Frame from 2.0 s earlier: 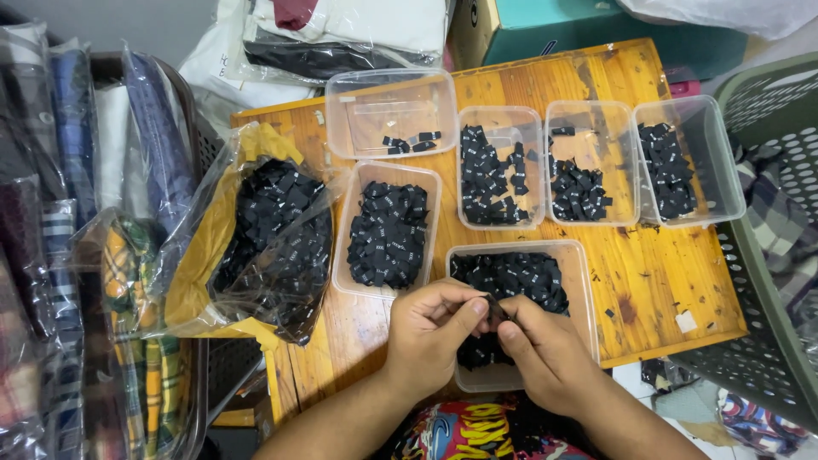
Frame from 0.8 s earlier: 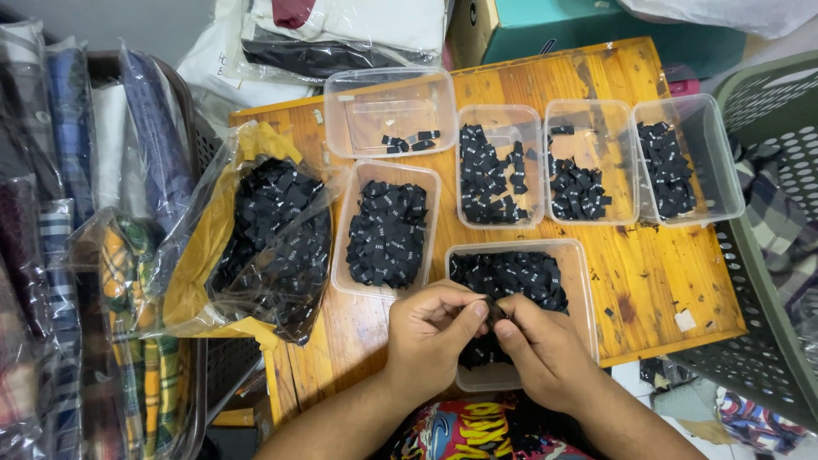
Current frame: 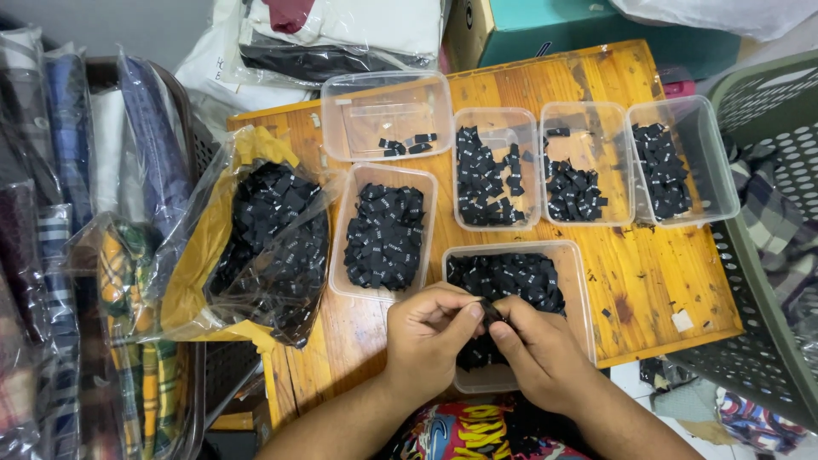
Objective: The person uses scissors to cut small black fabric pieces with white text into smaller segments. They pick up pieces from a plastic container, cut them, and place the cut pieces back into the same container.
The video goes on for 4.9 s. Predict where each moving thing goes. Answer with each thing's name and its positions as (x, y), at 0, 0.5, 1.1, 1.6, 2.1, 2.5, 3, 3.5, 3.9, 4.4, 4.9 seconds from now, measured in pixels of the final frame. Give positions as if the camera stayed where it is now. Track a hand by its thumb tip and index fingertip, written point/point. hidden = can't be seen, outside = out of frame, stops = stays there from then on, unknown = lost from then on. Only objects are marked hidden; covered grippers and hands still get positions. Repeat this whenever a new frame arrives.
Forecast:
black thread snips: (493, 314) (493, 314) (493, 315) (495, 316) (496, 317) (497, 318) (505, 311) (524, 300) (557, 268) (592, 295) hidden
small black fabric label: (483, 303) (482, 302) (483, 303) (485, 306) (486, 307) (485, 306) (487, 306) (433, 262) hidden hidden hidden
left hand: (478, 306)/(481, 309) (478, 306)/(481, 309) (480, 306)/(481, 314) (480, 308)/(484, 314) (481, 310)/(485, 316) (482, 310)/(483, 316) (482, 310)/(486, 315) (433, 269)/(435, 274) (394, 238)/(393, 222) (405, 237)/(404, 226) (423, 255)/(432, 244)
right hand: (495, 325)/(484, 329) (495, 325)/(485, 329) (498, 325)/(486, 331) (499, 327)/(491, 332) (499, 328)/(493, 334) (499, 328)/(492, 333) (512, 318)/(505, 336) (526, 310)/(515, 328) (563, 287)/(532, 291) (561, 287)/(555, 278) (505, 351)/(491, 296)

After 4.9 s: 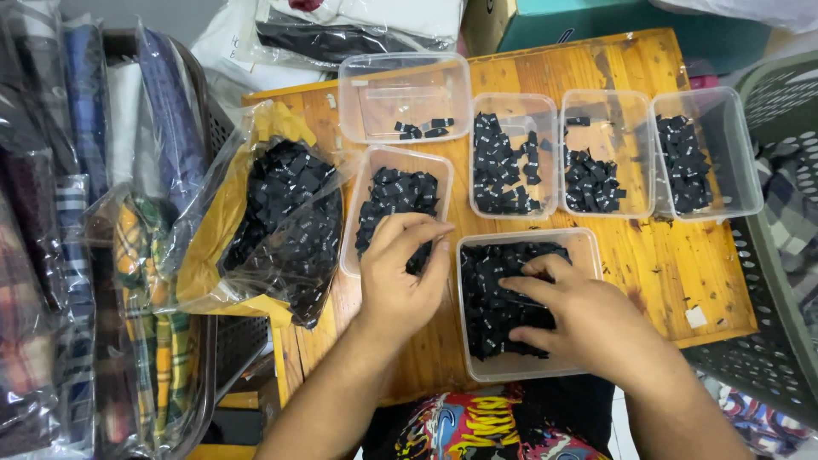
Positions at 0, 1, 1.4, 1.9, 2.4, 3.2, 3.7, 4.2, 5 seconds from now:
black thread snips: hidden hidden (544, 294) (559, 296) (564, 292) (573, 286) (566, 279) (544, 307) (531, 307)
left hand: (441, 238)/(450, 227) (450, 248)/(467, 237) (510, 303)/(514, 282) (499, 285)/(504, 286) (498, 287)/(504, 288) (484, 284)/(494, 270) (491, 278)/(502, 277) (483, 284)/(492, 281) (458, 258)/(474, 256)
right hand: (517, 339)/(504, 284) (496, 318)/(493, 305) (515, 306)/(538, 317) (525, 299)/(542, 320) (528, 301)/(517, 293) (538, 299)/(529, 264) (549, 282)/(536, 264) (529, 315)/(525, 300) (521, 312)/(506, 284)

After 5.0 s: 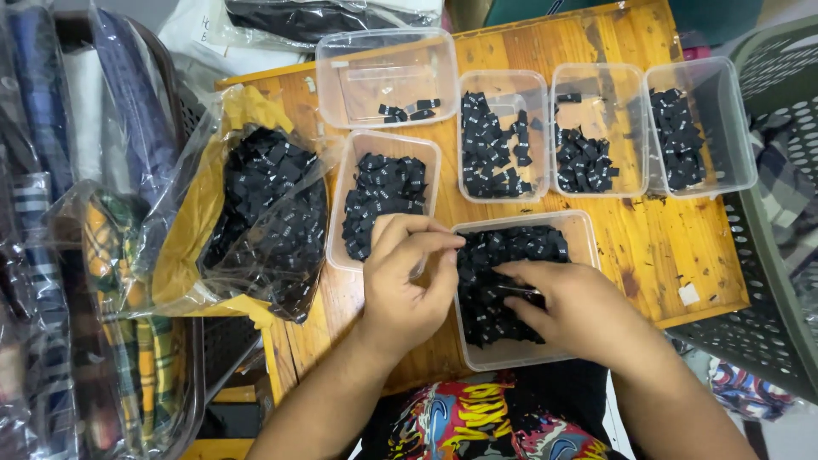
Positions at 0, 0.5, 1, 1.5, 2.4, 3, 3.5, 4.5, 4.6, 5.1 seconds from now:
black thread snips: (524, 294) (552, 279) (566, 280) (567, 282) (516, 271) (544, 270) (547, 291) (521, 291) (519, 294) (512, 296)
small black fabric label: hidden (517, 286) (512, 285) (508, 291) (490, 271) (494, 273) (506, 288) (494, 285) (491, 286) (486, 289)
left hand: (447, 247)/(463, 244) (507, 307)/(510, 284) (497, 289)/(500, 290) (499, 287)/(507, 291) (485, 276)/(498, 258) (483, 288)/(497, 256) (489, 285)/(501, 286) (489, 287)/(488, 287) (488, 287)/(483, 290) (481, 290)/(477, 297)
right hand: (513, 299)/(497, 271) (528, 298)/(519, 253) (542, 294)/(524, 251) (521, 297)/(518, 263) (510, 280)/(505, 257) (526, 275)/(520, 273) (518, 295)/(522, 297) (538, 300)/(506, 273) (528, 307)/(505, 281) (520, 308)/(501, 287)

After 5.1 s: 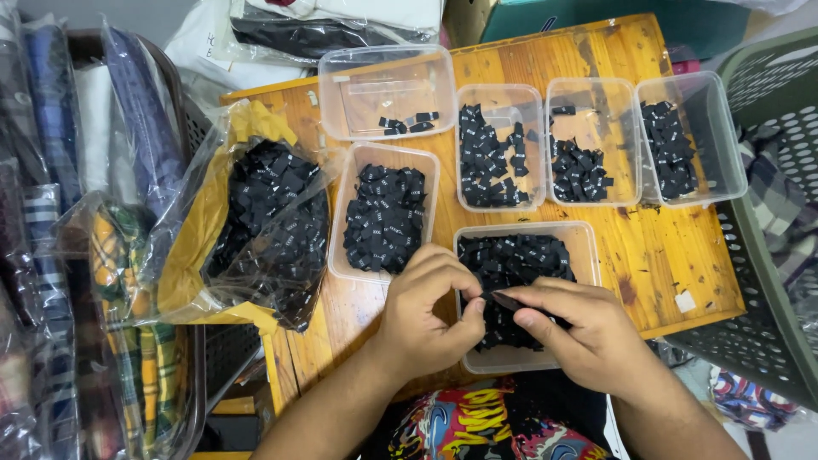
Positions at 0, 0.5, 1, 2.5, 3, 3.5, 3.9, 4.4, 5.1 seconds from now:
black thread snips: (510, 303) (508, 303) (508, 302) (511, 301) (509, 302) (509, 303) (536, 291) (552, 297) (778, 175)
small black fabric label: (484, 295) (484, 295) (485, 295) (487, 294) (488, 297) (489, 297) (493, 301) (507, 311) (529, 281)
left hand: (479, 297)/(475, 303) (479, 297)/(475, 303) (481, 297)/(473, 303) (481, 297)/(476, 303) (484, 297)/(479, 303) (484, 297)/(479, 304) (489, 304)/(487, 304) (511, 323)/(511, 322) (520, 275)/(533, 275)
right hand: (518, 315)/(499, 294) (513, 314)/(495, 292) (514, 313)/(495, 293) (517, 312)/(498, 292) (513, 312)/(494, 294) (515, 314)/(495, 295) (534, 295)/(508, 278) (512, 311)/(513, 315) (730, 170)/(730, 175)

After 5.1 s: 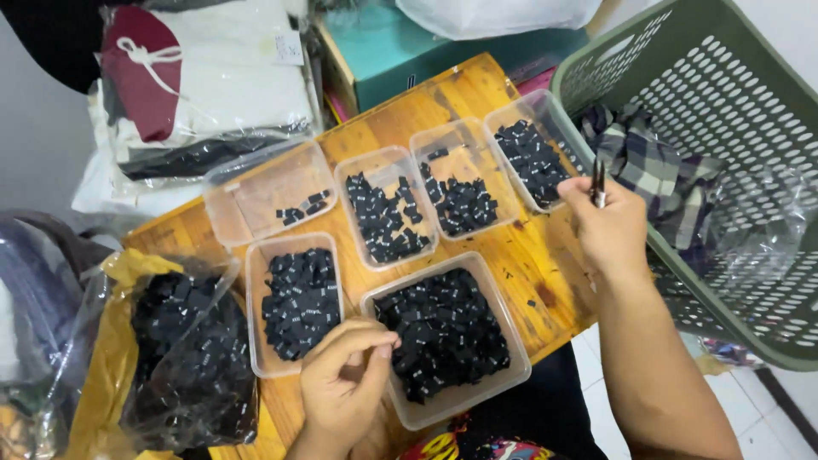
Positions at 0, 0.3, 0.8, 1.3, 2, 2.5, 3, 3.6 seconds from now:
black thread snips: (598, 183) (584, 198) (553, 273) (516, 321) (485, 307) (504, 298) (528, 288) (474, 353)
small black fabric label: (395, 344) (455, 311) (441, 315) (467, 317) (433, 312) hidden hidden hidden
left hand: (386, 340)/(396, 338) (432, 311)/(457, 308) (433, 319)/(442, 314) (438, 333)/(459, 321) (425, 319)/(427, 293) (314, 318)/(310, 278) (427, 329)/(446, 308) (402, 312)/(406, 305)
right hand: (564, 188)/(566, 191) (565, 193)/(562, 192) (516, 272)/(510, 266) (475, 328)/(479, 326) (451, 325)/(446, 310) (476, 300)/(484, 293) (495, 296)/(530, 306) (475, 364)/(470, 352)

